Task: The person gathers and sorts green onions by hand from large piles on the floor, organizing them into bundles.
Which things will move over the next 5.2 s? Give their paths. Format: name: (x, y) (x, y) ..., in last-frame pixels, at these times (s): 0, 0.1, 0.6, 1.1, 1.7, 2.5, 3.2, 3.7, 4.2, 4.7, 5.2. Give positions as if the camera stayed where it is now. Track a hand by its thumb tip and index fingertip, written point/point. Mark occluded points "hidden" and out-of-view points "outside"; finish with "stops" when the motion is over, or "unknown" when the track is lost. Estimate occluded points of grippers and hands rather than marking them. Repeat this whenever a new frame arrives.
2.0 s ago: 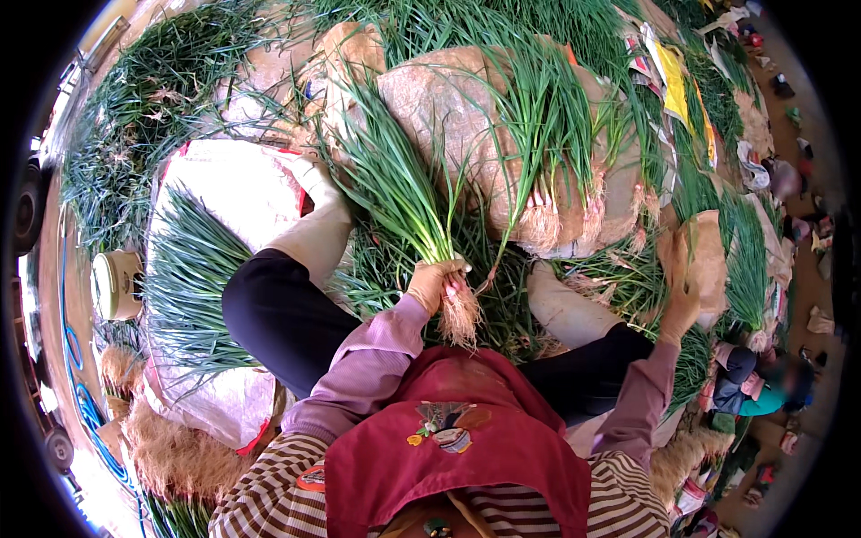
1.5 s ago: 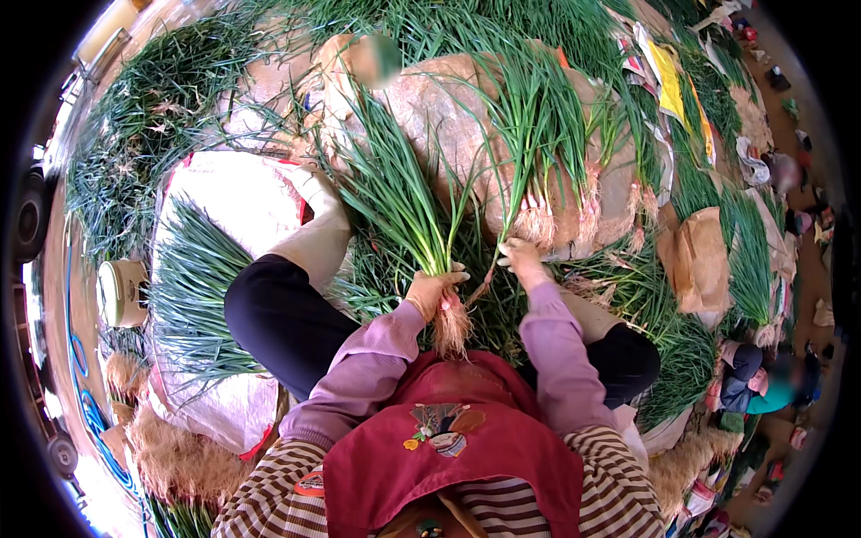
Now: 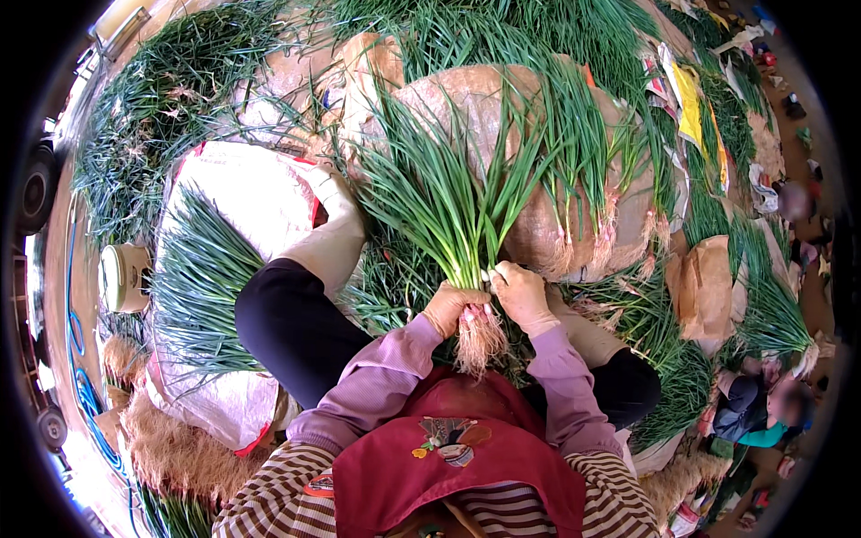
large bunch of green onions: (457, 245) (458, 244) (456, 251) (456, 252) (451, 260) (369, 236) (402, 240) (427, 247) (437, 241) (443, 238) (445, 246)
thin green onion: hidden hidden hidden hidden hidden hidden hidden hidden hidden (510, 218) (496, 235)
left hand: (488, 296)/(489, 290) (487, 291)/(489, 284) (485, 306)/(487, 289) (487, 295)/(489, 295) (472, 314)/(476, 306) (394, 288)/(397, 264) (429, 288)/(434, 266) (450, 291)/(452, 295) (459, 305)/(461, 291) (469, 292)/(476, 271) (464, 290)/(469, 292)
right hand: (492, 274)/(499, 275) (496, 270)/(500, 274) (518, 282)/(527, 294) (503, 290)/(495, 291) (480, 302)/(481, 303) (424, 269)/(430, 270) (451, 253)/(462, 264) (477, 252)/(465, 267) (498, 293)/(508, 289) (509, 235)/(511, 237) (499, 257)/(486, 263)

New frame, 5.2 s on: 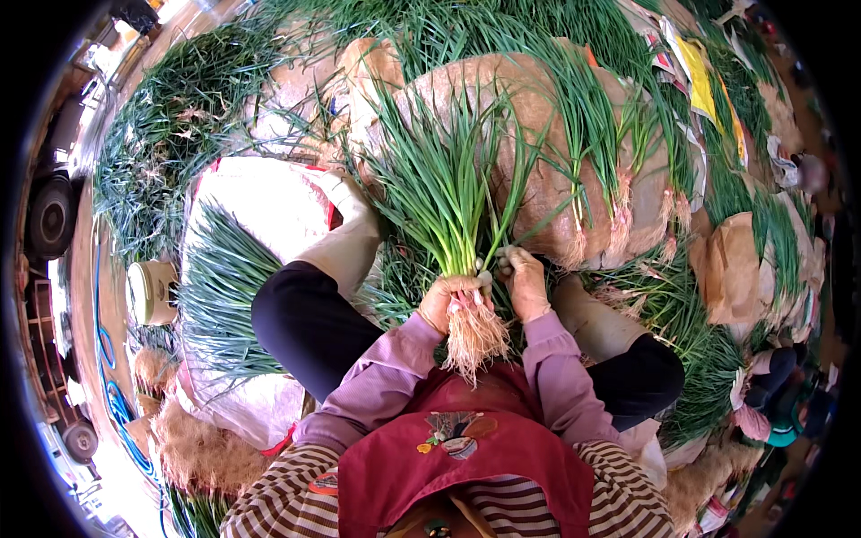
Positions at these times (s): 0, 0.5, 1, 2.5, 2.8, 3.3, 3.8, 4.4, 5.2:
large bunch of green onions: (453, 239) (460, 243) (411, 228) (438, 221) (463, 237) (474, 243) (481, 249) (464, 231) (454, 218)
small cluster of green onions: (603, 159) (603, 159) (603, 159) (603, 159) (603, 159) (603, 159) (603, 159) (612, 150) (537, 181)
short pale green onion sprigs: (634, 137) (634, 137) (634, 137) (634, 137) (634, 137) (634, 137) (634, 137) (634, 137) (593, 152)
left hand: (474, 283)/(480, 284) (479, 290)/(487, 294) (418, 277)/(425, 248) (462, 265)/(472, 240) (490, 286)/(493, 272) (498, 286)/(503, 290) (500, 293)/(506, 299) (490, 281)/(494, 262) (475, 274)/(479, 259)
right hand: (510, 247)/(498, 254) (501, 298)/(505, 296) (529, 265)/(528, 262) (580, 263)/(574, 267) (584, 203)/(589, 204) (515, 255)/(512, 267) (502, 277)/(505, 282) (610, 195)/(616, 198) (583, 198)/(581, 204)

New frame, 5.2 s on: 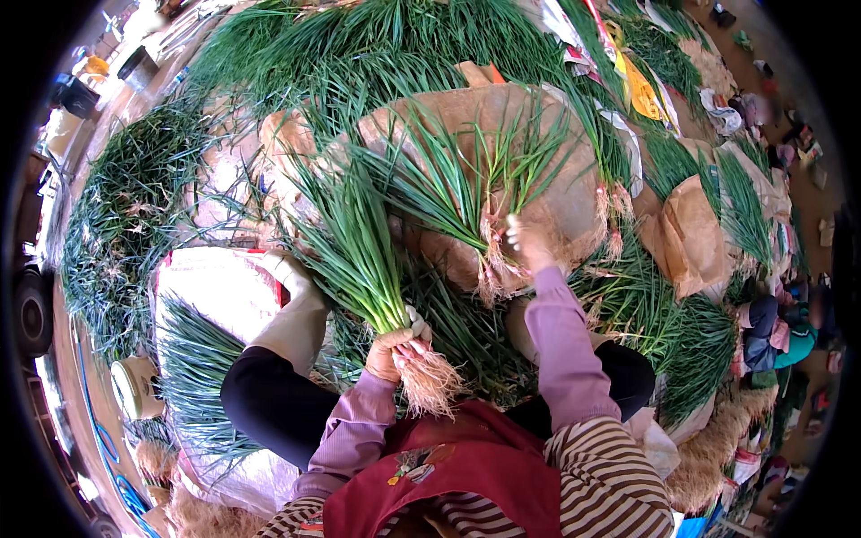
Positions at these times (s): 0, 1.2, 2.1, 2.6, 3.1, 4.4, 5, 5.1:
large bunch of green onions: (377, 285) (398, 306) (388, 306) (286, 308) (232, 340) (384, 328) (400, 318) (399, 319)
left hand: (407, 334)/(411, 318) (435, 349)/(440, 327) (407, 345)/(422, 336) (285, 357)/(289, 317) (245, 379)/(251, 347) (415, 364)/(422, 349) (435, 351)/(446, 357) (433, 350)/(445, 364)
right hand: (512, 223)/(512, 229) (448, 305)/(459, 310) (454, 287)/(459, 292) (510, 201)/(514, 196) (431, 372)/(433, 364) (452, 334)/(464, 326) (448, 315)/(457, 319) (434, 328)/(445, 328)

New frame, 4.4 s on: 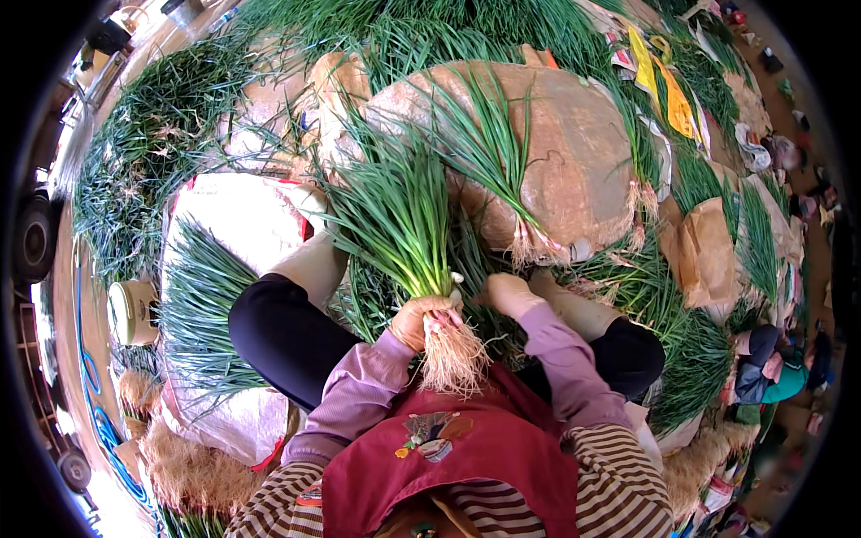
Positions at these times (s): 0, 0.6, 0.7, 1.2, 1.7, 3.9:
left hand: (446, 301)/(454, 288) (464, 294)/(474, 303) (463, 294)/(471, 311) (457, 295)/(466, 289) (458, 292)/(467, 305) (448, 295)/(463, 285)
right hand: (478, 287)/(490, 282) (481, 263)/(487, 269) (465, 273)/(475, 276) (508, 231)/(521, 231) (463, 267)/(467, 267) (458, 240)/(460, 248)

